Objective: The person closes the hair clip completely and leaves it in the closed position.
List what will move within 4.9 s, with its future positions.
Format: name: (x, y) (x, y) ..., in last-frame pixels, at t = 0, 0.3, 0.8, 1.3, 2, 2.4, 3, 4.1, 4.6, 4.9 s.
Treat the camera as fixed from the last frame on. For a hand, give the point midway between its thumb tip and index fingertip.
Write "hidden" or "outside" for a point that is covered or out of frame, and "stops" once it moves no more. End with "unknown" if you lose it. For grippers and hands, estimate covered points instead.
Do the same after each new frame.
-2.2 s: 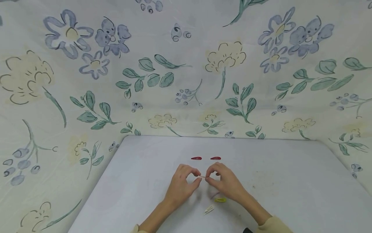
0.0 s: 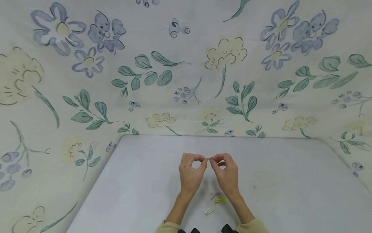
orange hair clip: (208, 159) (208, 159) (208, 159) (208, 160) (208, 160) (208, 162) (205, 163) (197, 161) stops
left hand: (196, 158) (196, 158) (196, 159) (196, 160) (196, 160) (197, 160) (192, 162) (185, 161) (185, 163) (184, 164)
right hand: (203, 158) (203, 158) (202, 159) (201, 159) (201, 160) (200, 160) (195, 162) (189, 161) stops

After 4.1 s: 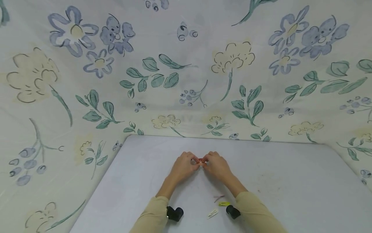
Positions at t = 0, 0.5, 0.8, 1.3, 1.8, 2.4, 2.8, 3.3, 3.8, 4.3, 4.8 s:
left hand: (190, 164) (189, 165) (188, 166) (188, 165) (188, 164) (188, 163) (189, 162) (193, 163) (195, 168) (199, 173) (204, 183)
right hand: (193, 164) (192, 165) (192, 166) (192, 166) (193, 166) (195, 163) (201, 162) (210, 161) (219, 163) (220, 171) (216, 181)

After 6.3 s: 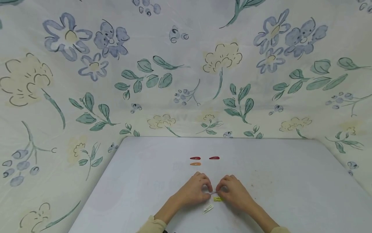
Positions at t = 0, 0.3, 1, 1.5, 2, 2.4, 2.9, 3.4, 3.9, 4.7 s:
pink hair clip: (213, 193) (213, 191) (212, 186) (208, 177) (208, 171) (207, 169) (208, 163) stops
left hand: (200, 192) (200, 191) (198, 184) (196, 176) (197, 171) (195, 168) (196, 162) stops
right hand: (208, 190) (208, 189) (206, 185) (202, 176) (201, 170) (200, 169) (201, 163) stops

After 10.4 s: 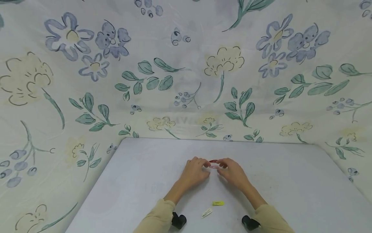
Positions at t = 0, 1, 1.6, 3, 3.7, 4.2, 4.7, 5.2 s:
yellow hair clip: (218, 203) (218, 203) (218, 203) (218, 203) (218, 194) (213, 182) (209, 174) (210, 165)
left hand: (200, 168) (200, 183) (204, 195) (204, 200) (202, 191) (200, 181) (197, 174) (197, 166)
right hand: (207, 166) (208, 181) (212, 191) (211, 203) (209, 195) (206, 181) (202, 173) (202, 165)

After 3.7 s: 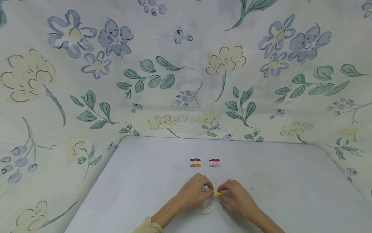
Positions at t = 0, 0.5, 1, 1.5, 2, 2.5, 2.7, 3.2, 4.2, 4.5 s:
yellow hair clip: (218, 193) (213, 180) (210, 173) (210, 164) stops
left hand: (203, 190) (201, 179) (198, 173) (198, 164) stops
right hand: (209, 193) (206, 180) (203, 172) (203, 164) (202, 160) stops

